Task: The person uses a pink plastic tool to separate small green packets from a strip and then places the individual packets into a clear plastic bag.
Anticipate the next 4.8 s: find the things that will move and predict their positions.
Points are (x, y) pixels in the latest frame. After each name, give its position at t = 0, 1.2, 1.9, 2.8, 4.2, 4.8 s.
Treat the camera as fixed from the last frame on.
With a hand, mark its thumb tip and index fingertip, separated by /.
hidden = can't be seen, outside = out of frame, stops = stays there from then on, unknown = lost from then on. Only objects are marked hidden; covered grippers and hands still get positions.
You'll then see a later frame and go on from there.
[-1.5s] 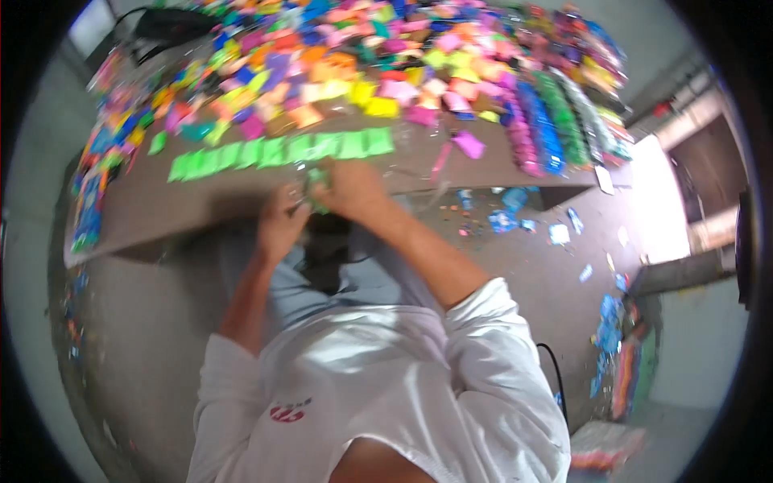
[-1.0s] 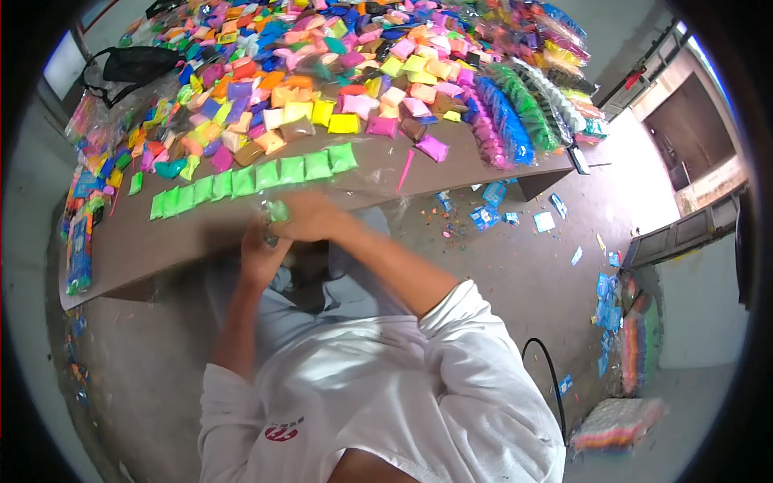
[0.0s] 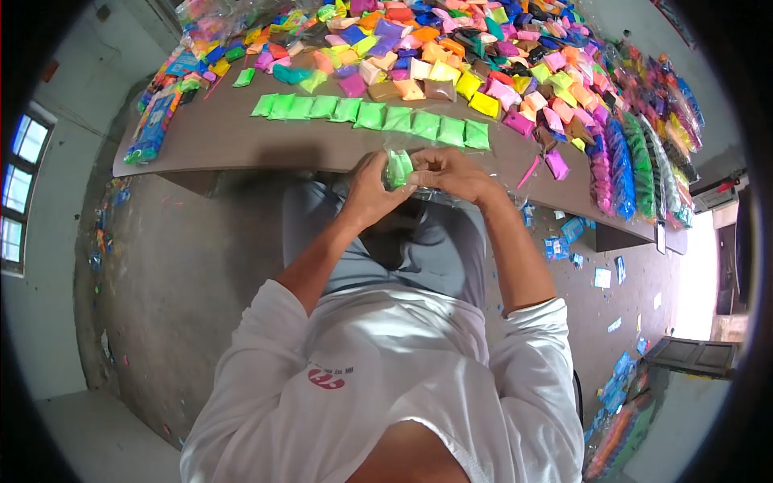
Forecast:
clear plastic bag: (432, 179) (435, 160) (432, 157) (431, 142) (422, 157) (418, 157)
small green packet: (477, 135) (475, 131) (457, 127) (418, 146) (412, 157) (413, 155)
small green packet: (452, 130) (452, 130) (445, 132) (405, 153) (405, 162) (406, 160)
left hand: (410, 187)/(396, 160) (393, 168)/(382, 146) (395, 167)/(382, 143) (398, 165)/(384, 135) (389, 173)/(380, 141) (391, 172)/(381, 142)
right hand: (412, 181)/(406, 170) (482, 149)/(477, 125) (459, 142)/(450, 113) (418, 131)/(424, 142) (432, 129)/(418, 104) (401, 129)/(384, 104)

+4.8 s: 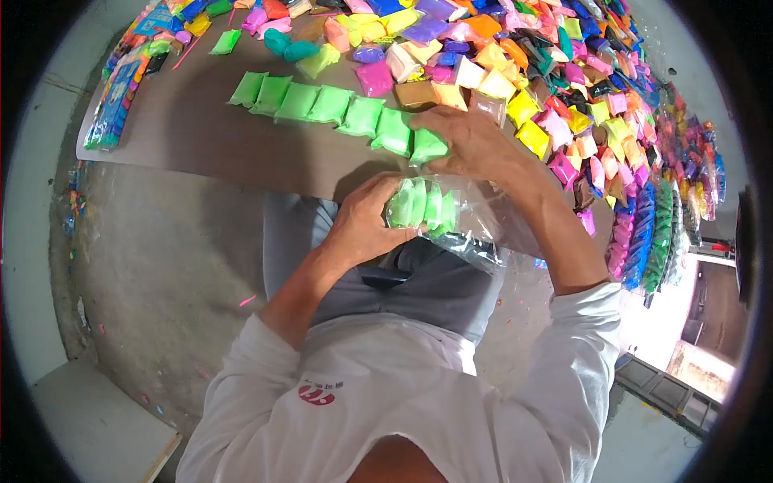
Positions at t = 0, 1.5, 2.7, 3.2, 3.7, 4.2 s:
clear plastic bag: (453, 215) (489, 183) (484, 186) (483, 186) (480, 189) (484, 196)
small green packet: (448, 211) (463, 180) (458, 184) (456, 184) (455, 186) (453, 189)
small green packet: (434, 206) (443, 178) (442, 182) stops
small green packet: hidden (499, 170) (488, 162) (500, 168) (494, 190) (490, 207)
small green packet: (428, 147) (476, 180) (481, 196) (482, 181) (480, 189) (477, 202)
left hand: (415, 225)/(409, 182) (449, 198)/(434, 164) (449, 206)/(435, 167) (446, 205)/(433, 167) (443, 208)/(433, 164) (440, 208)/(434, 165)
right hand: (436, 163)/(419, 122) (487, 189)/(497, 165) (480, 176)/(485, 158) (500, 172)/(492, 167) (494, 215)/(488, 167) (493, 229)/(484, 195)

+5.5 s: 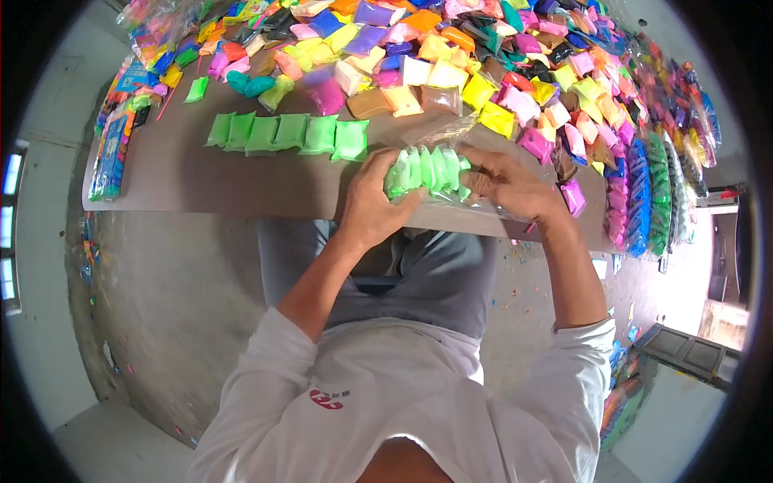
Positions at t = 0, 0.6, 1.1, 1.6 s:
clear plastic bag: (453, 171) (447, 173) (439, 173) (416, 180)
right hand: (464, 174)/(454, 150) (466, 168)/(458, 152) (464, 111)/(457, 104) (351, 160)/(342, 126)

